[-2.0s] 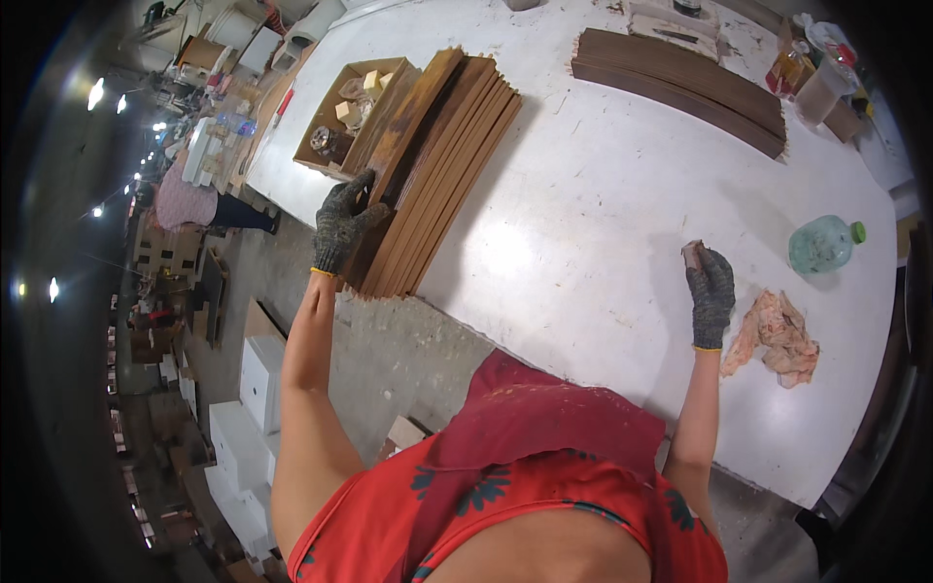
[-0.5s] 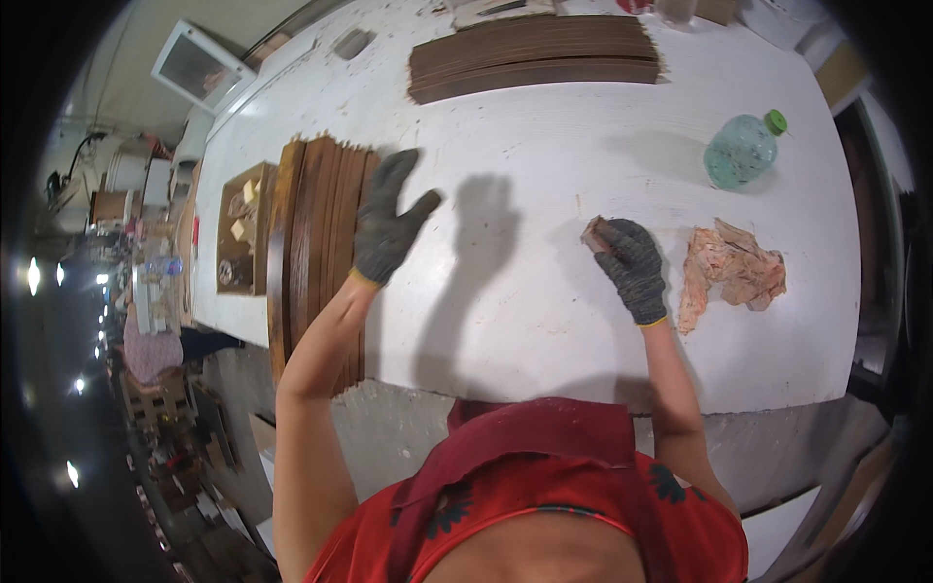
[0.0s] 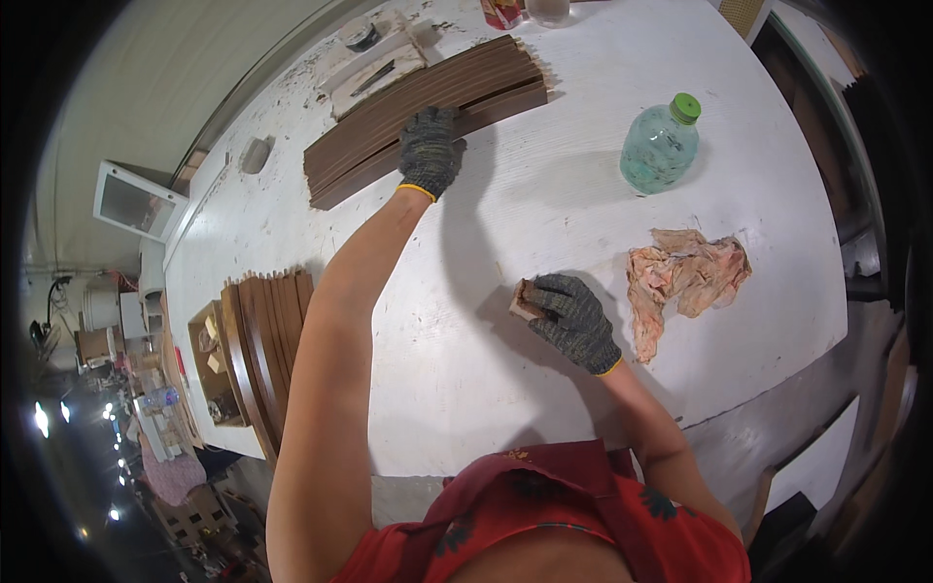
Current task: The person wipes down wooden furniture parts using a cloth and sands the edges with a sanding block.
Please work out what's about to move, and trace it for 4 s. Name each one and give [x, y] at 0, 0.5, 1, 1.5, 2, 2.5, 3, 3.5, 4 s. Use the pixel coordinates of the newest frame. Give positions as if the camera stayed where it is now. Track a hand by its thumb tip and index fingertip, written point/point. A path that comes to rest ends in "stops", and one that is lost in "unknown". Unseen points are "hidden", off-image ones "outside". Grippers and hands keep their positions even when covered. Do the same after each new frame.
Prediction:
sanding block: [526, 300] [526, 297] [602, 247] [474, 572] [491, 508] outside outside [550, 386] [439, 452]
brown wooden slat with dowels: [488, 112] [475, 128] [451, 277] [427, 377] [398, 380] [382, 401] [388, 386] [406, 394] [401, 392]
left hand: [460, 141]/[454, 110] [457, 153]/[463, 132] [457, 329]/[447, 265] [458, 389]/[420, 317] [445, 422]/[420, 351] [437, 404]/[365, 373] [434, 384]/[372, 318] [437, 413]/[384, 351] [446, 436]/[416, 338]
right hand: [533, 320]/[531, 291] [535, 316]/[533, 288] [666, 307]/[611, 193] [488, 559]/outside [515, 548]/[546, 442] outside outside [565, 449]/[584, 291] [452, 476]/[456, 415]

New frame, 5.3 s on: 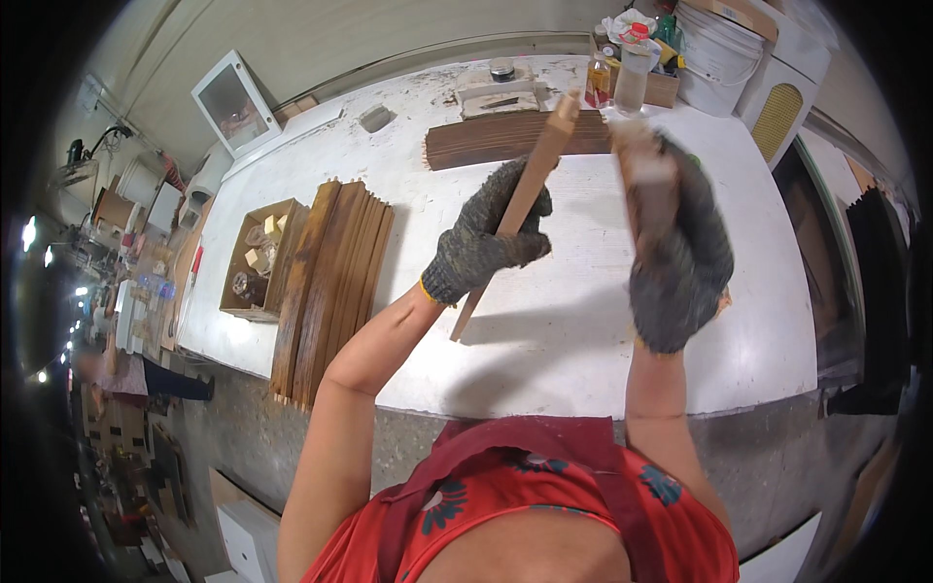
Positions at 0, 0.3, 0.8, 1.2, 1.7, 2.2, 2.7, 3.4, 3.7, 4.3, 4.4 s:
sanding block: [644, 178] [509, 96] [462, 231] [486, 338] [527, 274] [476, 65] [492, 287] [515, 351] [578, 363] [528, 365] [508, 368]
brown wooden slat with dowels: [519, 208] [494, 217] [449, 183] [417, 219] [432, 198] [472, 175] [444, 199] [482, 225] [511, 271] [519, 287] [521, 283]
left hand: [542, 245]/[543, 171] [491, 171]/[501, 140] [433, 150]/[450, 122] [354, 134]/[396, 119] [396, 133]/[409, 115] [454, 132]/[450, 109] [401, 125]/[404, 114] [485, 226]/[488, 221] [506, 253]/[520, 253] [509, 261]/[534, 256] [512, 261]/[537, 254]
right hand: [605, 233]/[639, 157] [512, 150]/[525, 89] [471, 266]/[459, 243] [500, 354]/[484, 344] [535, 289]/[532, 264] [485, 81]/[486, 34] [505, 303]/[489, 286] [522, 360]/[511, 354] [588, 364]/[576, 352] [534, 388]/[522, 357] [518, 395]/[501, 369]

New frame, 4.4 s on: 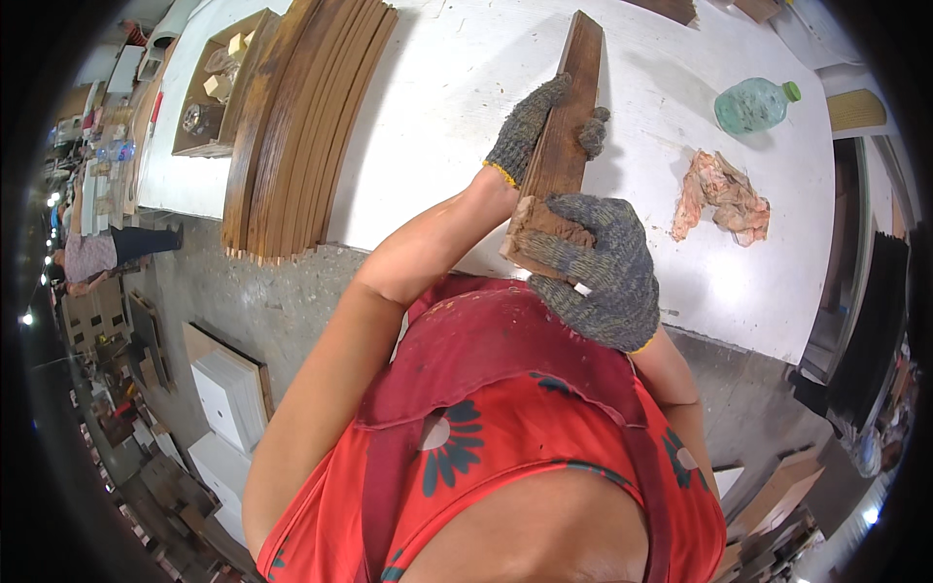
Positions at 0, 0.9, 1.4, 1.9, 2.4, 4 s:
sanding block: [542, 238] [607, 260] [543, 225] [615, 229] [561, 234] [627, 32]
brown wooden slat with dowels: [566, 124] [555, 125] [563, 121] [555, 126] [554, 130] [533, 127]
left hand: [561, 93]/[594, 96] [545, 80]/[579, 92] [557, 84]/[587, 98] [553, 99]/[586, 91] [556, 113]/[582, 105] [525, 138]/[554, 140]
right hand: [546, 274]/[535, 238] [606, 281]/[596, 255] [545, 268]/[527, 231] [607, 266]/[615, 221] [567, 260]/[555, 226] [630, 29]/[628, 24]

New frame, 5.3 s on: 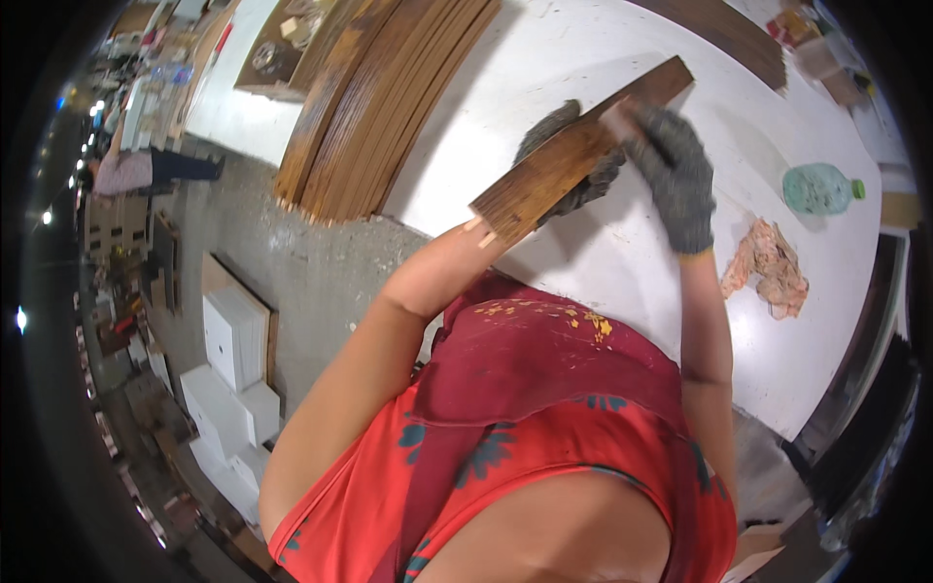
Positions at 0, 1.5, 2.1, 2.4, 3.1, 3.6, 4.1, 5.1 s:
sanding block: [625, 125] [578, 235] [664, 243] [653, 244] [659, 239] [665, 228] [659, 215] [732, 244]
brown wooden slat with dowels: [573, 153] [592, 134] [571, 135] [414, 56] [379, 43] [384, 28] stops
stack of dark wooden slats: [717, 26] [717, 26] [717, 26] [717, 26] [717, 26] [717, 26] [717, 26] [745, 108]
left hand: [569, 112]/[615, 140] [587, 111]/[617, 113] [549, 122]/[575, 126] [419, 120]/[393, 74] [370, 107]/[341, 53] [385, 88]/[351, 31] [675, 55]/[689, 7] [693, 128]/[744, 104]
right hand: [624, 144]/[624, 115] [567, 271]/[564, 229] [651, 266]/[672, 239] [648, 263]/[664, 238] [654, 258]/[667, 232] [661, 245]/[675, 221] [648, 238]/[668, 212] [722, 258]/[738, 242]

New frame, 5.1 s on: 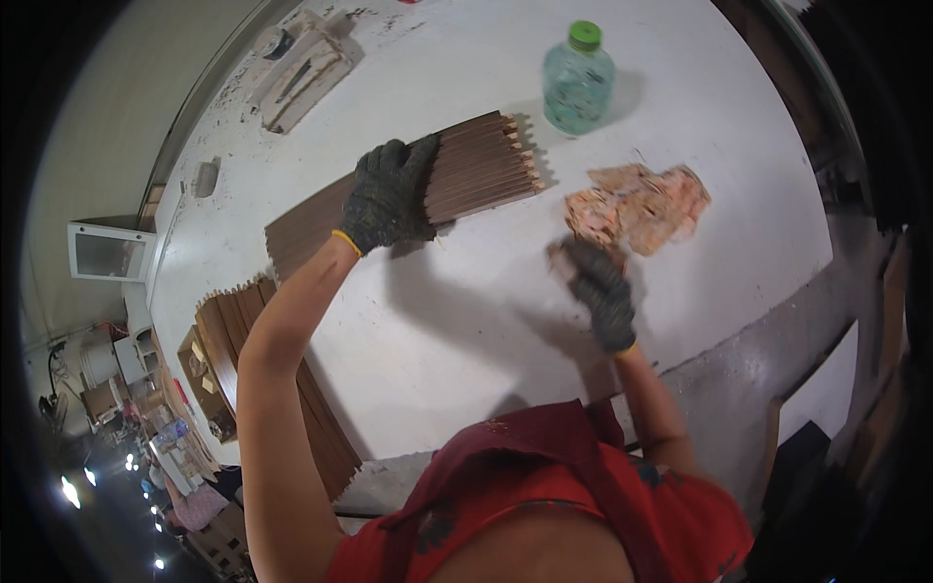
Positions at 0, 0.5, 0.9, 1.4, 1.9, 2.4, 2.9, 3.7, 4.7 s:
sanding block: [563, 261] [615, 228] [616, 256] [692, 480] outside outside outside outside outside
brown wooden slat with dowels: hidden hidden [512, 270] [545, 401] [566, 518] [508, 508] [508, 466] [523, 495] [479, 514]
stack of dark wooden slats: [405, 189] [420, 237] [417, 221] stops
left hand: [436, 214]/[433, 137] [477, 280]/[478, 213] [501, 298]/[505, 241] [568, 437]/[605, 386] [566, 505]/[604, 533] [526, 502]/[543, 523] [506, 468]/[510, 459] [532, 490]/[537, 499] [536, 548]/[488, 466]
right hand: [568, 282]/[565, 253] [637, 233]/[623, 209] [643, 265]/[623, 236] [689, 514]/[733, 448] outside outside outside outside outside

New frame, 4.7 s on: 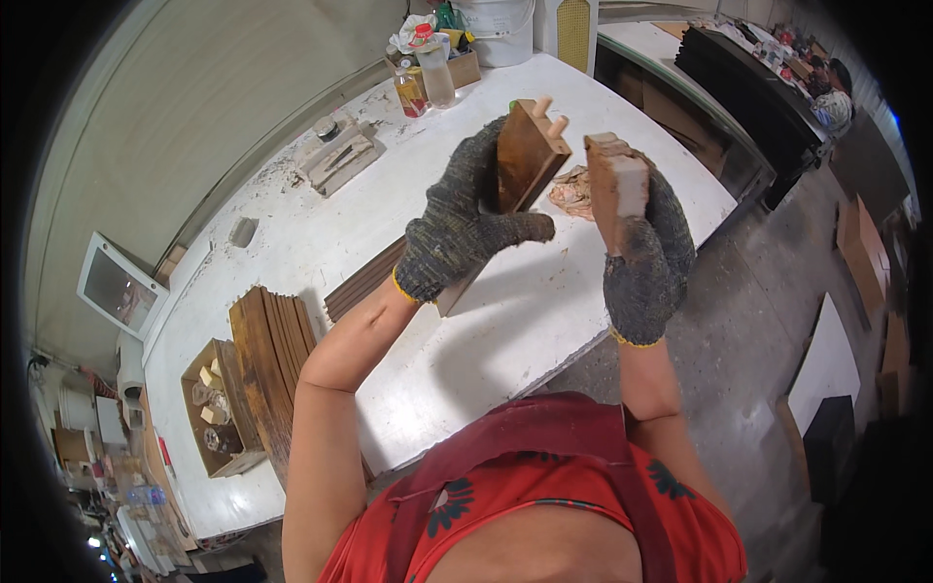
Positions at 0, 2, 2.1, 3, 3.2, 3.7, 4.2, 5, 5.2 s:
sanding block: [615, 187] [455, 108] [447, 106] [461, 336] [475, 278] [422, 75] [458, 290] [532, 366] [556, 355]
brown wooden slat with dowels: [510, 189] [451, 207] [446, 211] [359, 231] [369, 213] [426, 182] [403, 193] [460, 270] [464, 273]
left hand: [555, 237]/[504, 127] [451, 174]/[444, 131] [449, 175]/[441, 132] [270, 152]/[304, 128] [305, 148]/[318, 128] [406, 125]/[403, 109] [367, 123]/[366, 110] [456, 268]/[463, 265] [453, 263]/[464, 259]
right hand: [618, 218]/[636, 161] [469, 153]/[482, 84] [452, 152]/[455, 88] [476, 348]/[460, 338] [483, 295]/[472, 276] [441, 81]/[430, 47] [466, 301]/[453, 291] [532, 368]/[529, 360] [554, 368]/[550, 348]

